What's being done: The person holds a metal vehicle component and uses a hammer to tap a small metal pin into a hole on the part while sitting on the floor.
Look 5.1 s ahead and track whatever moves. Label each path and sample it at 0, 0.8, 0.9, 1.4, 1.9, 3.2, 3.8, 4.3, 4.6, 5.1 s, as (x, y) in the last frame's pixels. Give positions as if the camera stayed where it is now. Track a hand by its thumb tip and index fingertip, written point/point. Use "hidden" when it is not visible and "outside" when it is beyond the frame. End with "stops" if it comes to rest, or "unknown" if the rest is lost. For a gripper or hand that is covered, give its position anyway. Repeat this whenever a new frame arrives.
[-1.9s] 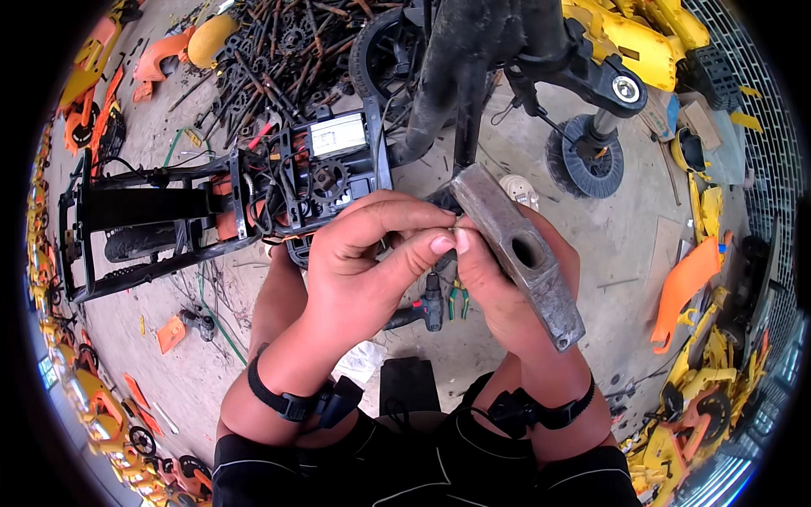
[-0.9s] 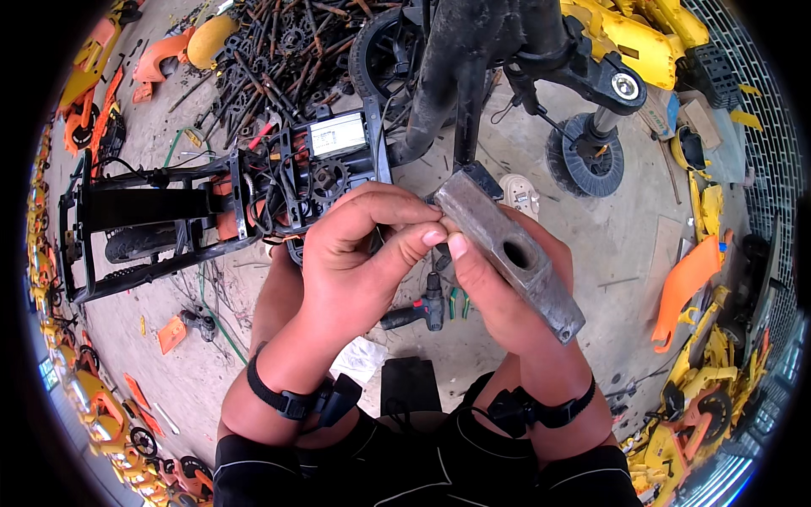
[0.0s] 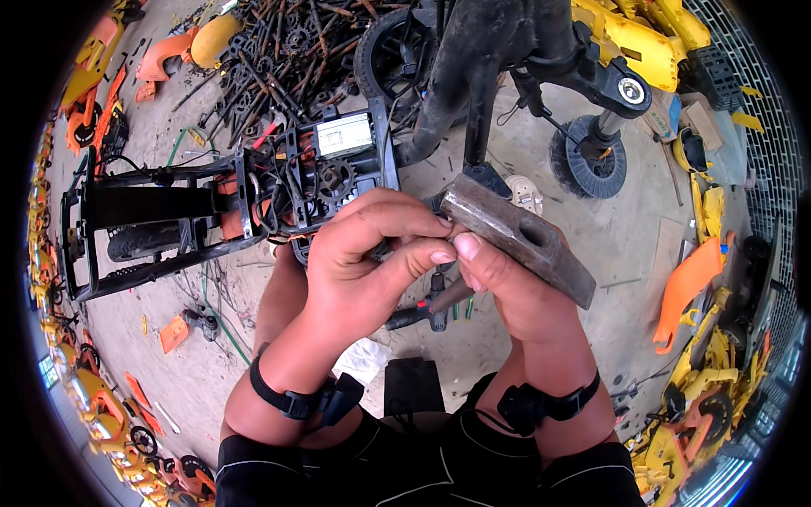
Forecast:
steel hammer with dark handle: (520, 241) (519, 241) (517, 242) (519, 248) (509, 254) (608, 229) (601, 228) (603, 221) (602, 195) (570, 185)
small metal pin: (450, 236) (450, 221) (449, 217) (446, 214) (439, 210) (480, 188) (478, 183) (483, 186) (483, 186) hidden
left hand: (449, 255)/(440, 228) (441, 232)/(443, 210) (438, 229)/(438, 211) (439, 226)/(436, 213) (434, 220)/(428, 213) (468, 199)/(465, 191) (470, 197)/(461, 191) (501, 265)/(481, 257) (518, 342)/(491, 320) (482, 260)/(453, 246)
right hand: (462, 243)/(459, 227) (463, 226)/(461, 209) (460, 227)/(458, 207) (464, 230)/(459, 207) (452, 247)/(452, 215) (570, 196)/(559, 188) (560, 200)/(550, 193) (560, 203)/(548, 209) (592, 186)/(551, 185) (525, 190)/(524, 178)

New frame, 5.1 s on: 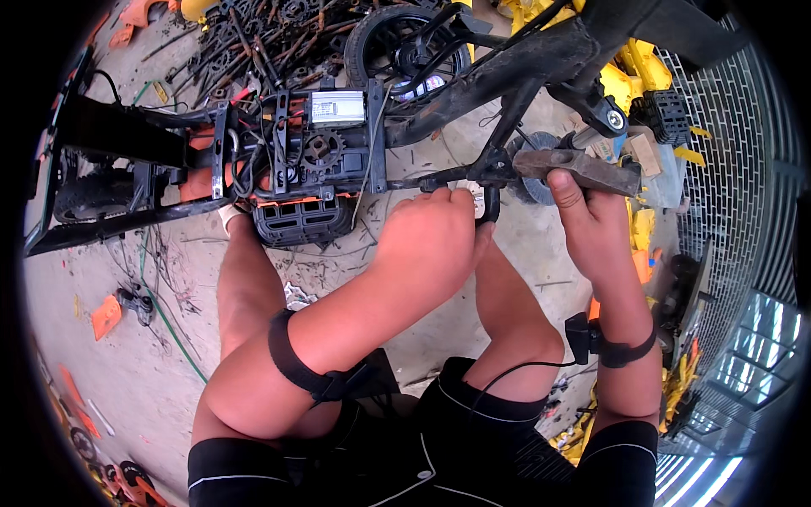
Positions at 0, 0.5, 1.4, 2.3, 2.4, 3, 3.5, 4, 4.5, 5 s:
steel hammer with dark handle: (577, 172) (553, 172) (557, 175) (553, 153) (580, 149) (594, 153) (591, 152) (582, 154) (565, 154) (548, 154)
left hand: (481, 231)/(456, 217) (493, 242)/(472, 231) (491, 235)/(474, 226) (473, 241)/(468, 228) (473, 241)/(468, 227) (463, 242)/(457, 228) (449, 242)/(444, 229) (430, 230)/(429, 217) (412, 229)/(405, 213) (408, 226)/(396, 211)
right hand: (551, 170)/(537, 165) (530, 166)/(530, 164) (527, 165)/(529, 177) (522, 150)/(541, 173) (540, 138)/(552, 164) (557, 142)/(557, 164) (553, 142)/(561, 163) (545, 141)/(552, 165) (533, 143)/(548, 167) (516, 149)/(535, 167)

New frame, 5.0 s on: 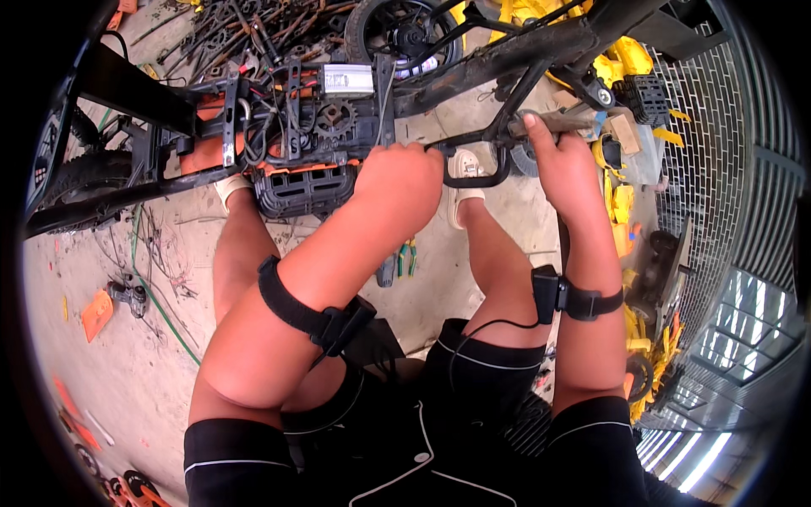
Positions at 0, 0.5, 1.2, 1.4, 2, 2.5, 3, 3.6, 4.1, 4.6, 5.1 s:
steel hammer with dark handle: (554, 123) (613, 177) (560, 162) (555, 163) (553, 158) (555, 161) (571, 153) (563, 148) (564, 148) (588, 143) (587, 141)
left hand: (429, 184)/(418, 169) (417, 188)/(410, 166) (431, 202)/(426, 180) (428, 202)/(425, 178) (434, 198)/(430, 172) (427, 215)/(426, 181) (432, 214)/(431, 185) (433, 211)/(431, 181) (438, 203)/(437, 175) stops
right hand: (530, 116)/(540, 134) (604, 155)/(582, 176) (534, 148)/(534, 149) (524, 154)/(532, 148) (524, 152)/(532, 146) (524, 155)/(535, 150) (541, 143)/(545, 145) (525, 138)/(526, 138) (531, 139)/(532, 139) (555, 130)/(547, 136) (559, 133)/(553, 140)

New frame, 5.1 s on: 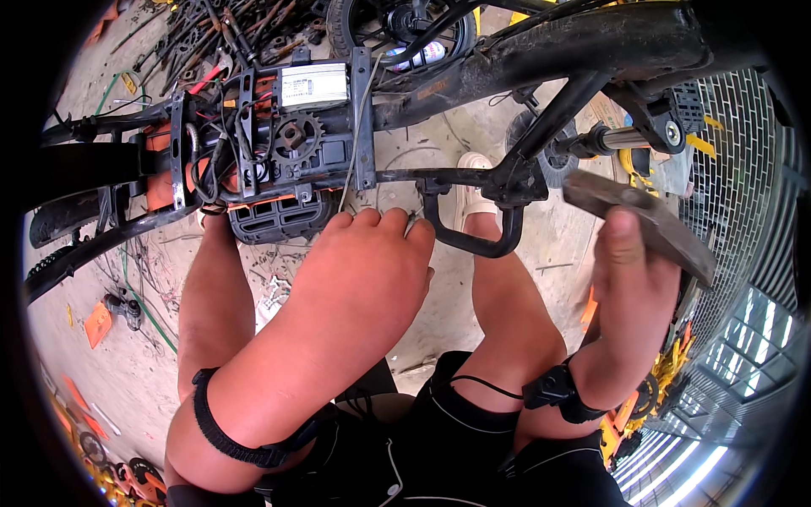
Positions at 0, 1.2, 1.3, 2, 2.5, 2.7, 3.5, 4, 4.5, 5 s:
steel hammer with dark handle: (641, 219) (643, 213) (618, 210) (604, 206) (645, 218) (604, 213) (604, 215) (604, 212) (602, 209) (605, 202)
left hand: (412, 274)/(412, 236) (409, 268)/(410, 231) (407, 268)/(406, 233) (403, 272)/(402, 236) (409, 274)/(409, 237) (406, 271)/(406, 234) (412, 270)/(411, 235) (413, 265)/(417, 218) (466, 270)/(492, 179) (465, 265)/(488, 178)
right hand: (600, 202)/(588, 202) (605, 199)/(592, 188) (580, 196)/(572, 190) (558, 196)/(561, 184) (575, 205)/(571, 192) (557, 204)/(560, 195) (560, 208)/(562, 199) (557, 201)/(555, 194) (557, 196)/(552, 193) (556, 190)/(554, 185)

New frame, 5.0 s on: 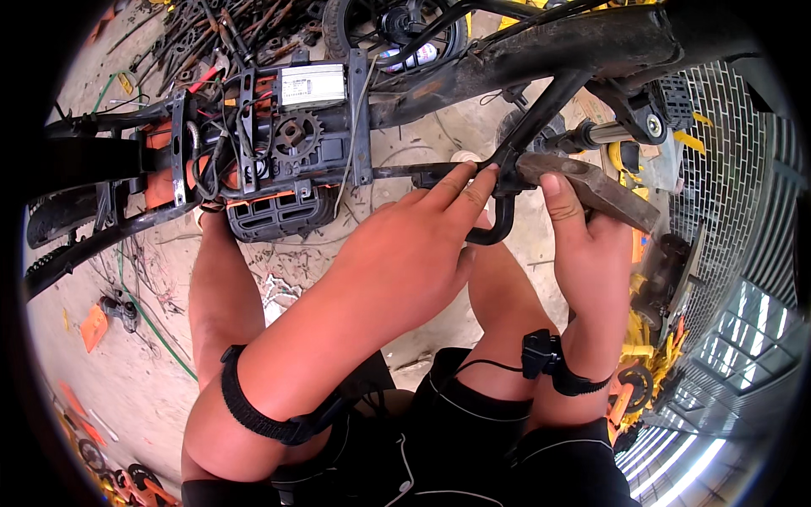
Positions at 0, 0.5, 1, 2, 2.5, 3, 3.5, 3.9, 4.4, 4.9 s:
steel hammer with dark handle: (590, 189) (591, 187) (593, 182) (593, 183) (590, 182) (637, 194) (631, 193) (594, 177) (582, 176) (584, 177)
left hand: (460, 252)/(480, 170) (454, 244)/(482, 168) (450, 244)/(479, 173) (432, 256)/(462, 180) (437, 249)/(458, 181) (433, 263)/(452, 213) (428, 264)/(441, 225) (428, 267)/(439, 230) (427, 269)/(437, 231) (425, 279)/(432, 238)
right hand: (544, 178)/(542, 175) (546, 180)/(545, 179) (546, 176)/(544, 175) (552, 172)/(551, 175) (562, 171)/(557, 178) (587, 176)/(574, 174) (585, 177)/(570, 172) (557, 169)/(550, 172) (548, 167)/(545, 165) (539, 169)/(539, 166)

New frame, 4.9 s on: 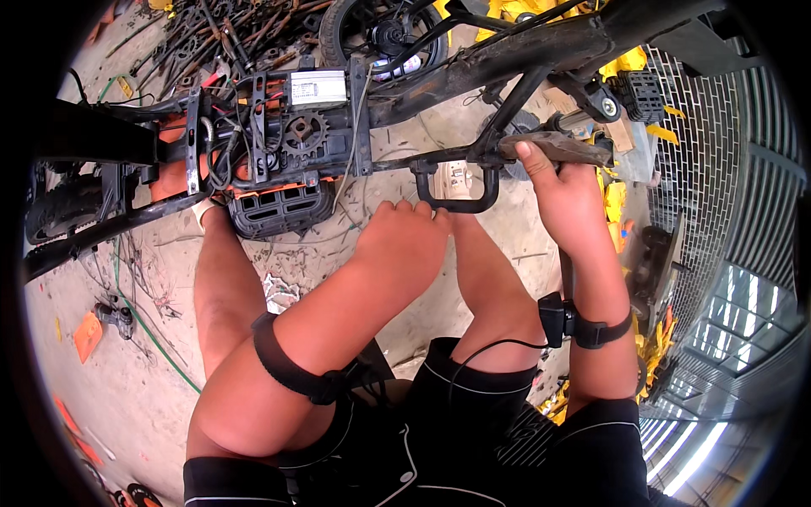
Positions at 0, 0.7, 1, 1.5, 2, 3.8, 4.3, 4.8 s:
steel hammer with dark handle: (555, 150) (584, 149) (559, 152) (562, 157) (559, 151) (562, 184) (539, 153) (527, 148)
left hand: (427, 252)/(431, 215) (424, 249)/(430, 211) (420, 249)/(424, 212) (419, 252)/(423, 216) (418, 245)/(422, 208) (459, 154)/(449, 131) (476, 157)/(463, 130) (475, 166)/(466, 132)
right hand: (519, 144)/(519, 146) (551, 137)/(544, 145) (521, 143)/(524, 149) (526, 143)/(527, 151) (536, 137)/(534, 147) (545, 164)/(536, 185) (512, 146)/(506, 153) (491, 149)/(488, 148)

